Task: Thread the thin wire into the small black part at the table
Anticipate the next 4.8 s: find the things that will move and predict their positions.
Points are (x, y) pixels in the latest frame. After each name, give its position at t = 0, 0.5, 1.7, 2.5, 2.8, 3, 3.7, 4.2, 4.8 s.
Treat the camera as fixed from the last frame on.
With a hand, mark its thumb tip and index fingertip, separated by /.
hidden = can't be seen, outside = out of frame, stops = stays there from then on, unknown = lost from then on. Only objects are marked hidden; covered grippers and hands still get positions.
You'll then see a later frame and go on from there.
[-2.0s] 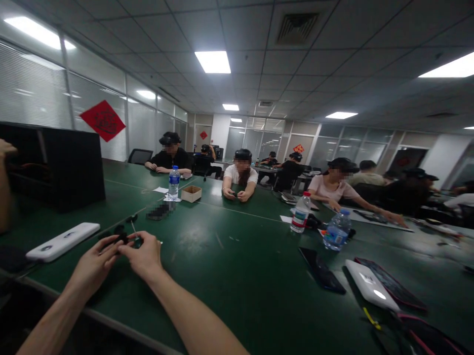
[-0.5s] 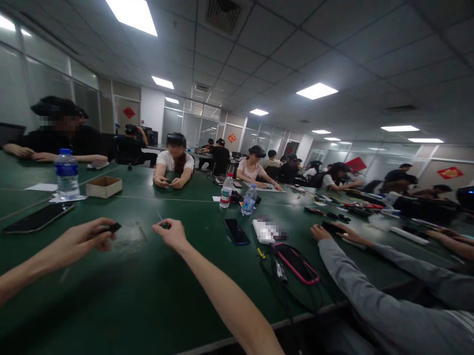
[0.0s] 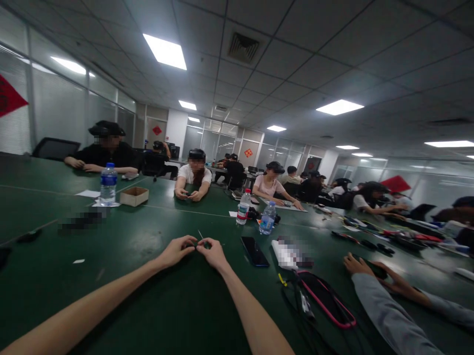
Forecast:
small screwdriver with thin metal shaft: (204, 242) (204, 240) (208, 238) (205, 241) (212, 233) (199, 237) (194, 243) stops
left hand: (193, 248)/(196, 241) (189, 247)/(190, 240) (176, 229)/(182, 222) (173, 224)/(183, 223) (173, 222)/(190, 228) (177, 224)/(197, 234) (179, 227)/(198, 236) stops
right hand: (198, 245)/(199, 244) (197, 245)/(198, 243) (202, 239)/(202, 239) (201, 245)/(201, 245) (199, 236)/(206, 238) (187, 252)/(195, 245) (185, 254)/(191, 250) (182, 258)/(190, 250) (182, 257)/(190, 251)

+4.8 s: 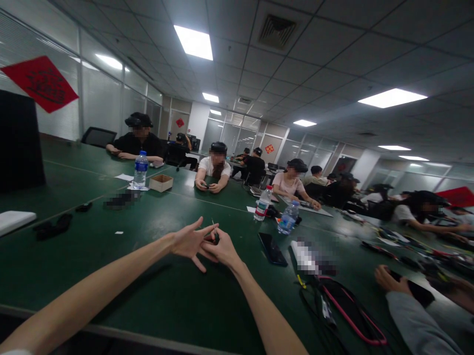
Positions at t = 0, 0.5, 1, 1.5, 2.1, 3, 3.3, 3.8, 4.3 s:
small screwdriver with thin metal shaft: (216, 235) (220, 231) (229, 235) (223, 238) (223, 237) (223, 236) (220, 235) (223, 235) (226, 234)
left hand: (204, 217)/(220, 226) (203, 216)/(218, 224) (205, 243)/(204, 238) (205, 243)/(207, 239) (206, 243)/(208, 240) (204, 241)/(208, 237) (206, 241)/(209, 237) (205, 237)/(208, 236) (203, 233)/(206, 233)
right hand: (204, 244)/(212, 240) (210, 237)/(218, 236) (222, 241)/(224, 239) (216, 244)/(217, 243) (214, 243)/(217, 243) (214, 242)/(216, 239) (212, 243)/(214, 239) (214, 242)/(214, 235) (219, 233)/(218, 240)

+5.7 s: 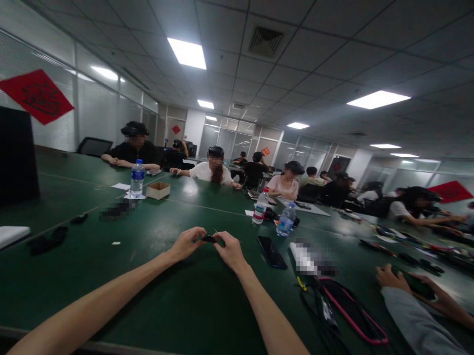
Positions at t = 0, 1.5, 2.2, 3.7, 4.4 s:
small black part: (209, 239) (210, 241) (209, 244) (204, 248) (200, 232)
left hand: (203, 240)/(205, 235) (207, 239)/(207, 237) (204, 244)/(207, 243) (207, 250)/(208, 247) (201, 233)/(202, 229)

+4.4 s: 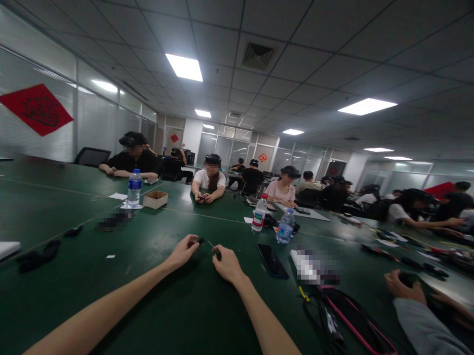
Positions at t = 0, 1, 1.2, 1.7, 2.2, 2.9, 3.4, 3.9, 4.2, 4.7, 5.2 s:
small screwdriver with thin metal shaft: (216, 251) (208, 256) (210, 258) (210, 258) (210, 257) (211, 257) (223, 243) (210, 252) (207, 254) stops
right hand: (214, 255)/(212, 250) (210, 258)/(206, 251) (209, 259)/(206, 253) (209, 261)/(206, 256) (210, 259)/(206, 254) (209, 257)/(205, 257) (222, 241)/(218, 243) (209, 255)/(206, 249) (208, 257)/(203, 251) stops

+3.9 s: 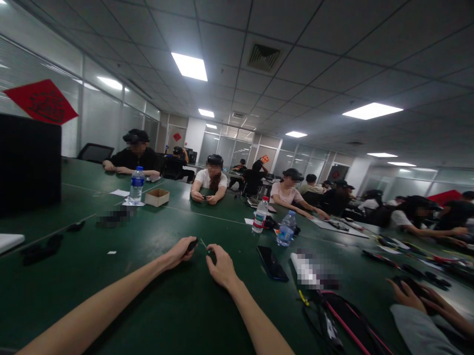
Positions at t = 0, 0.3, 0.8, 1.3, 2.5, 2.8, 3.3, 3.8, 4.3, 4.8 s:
small screwdriver with thin metal shaft: (210, 252) (208, 254) (207, 254) (208, 255) (206, 255) (206, 256) (206, 257) (207, 257) (196, 263) (208, 254)
right hand: (209, 255)/(207, 249) (208, 257)/(204, 251) (206, 258)/(203, 253) (206, 258)/(204, 252) (206, 259)/(203, 252) (206, 259)/(204, 252) (205, 257)/(205, 255) (203, 258)/(207, 261) (195, 262)/(200, 267) (206, 254)/(210, 260)

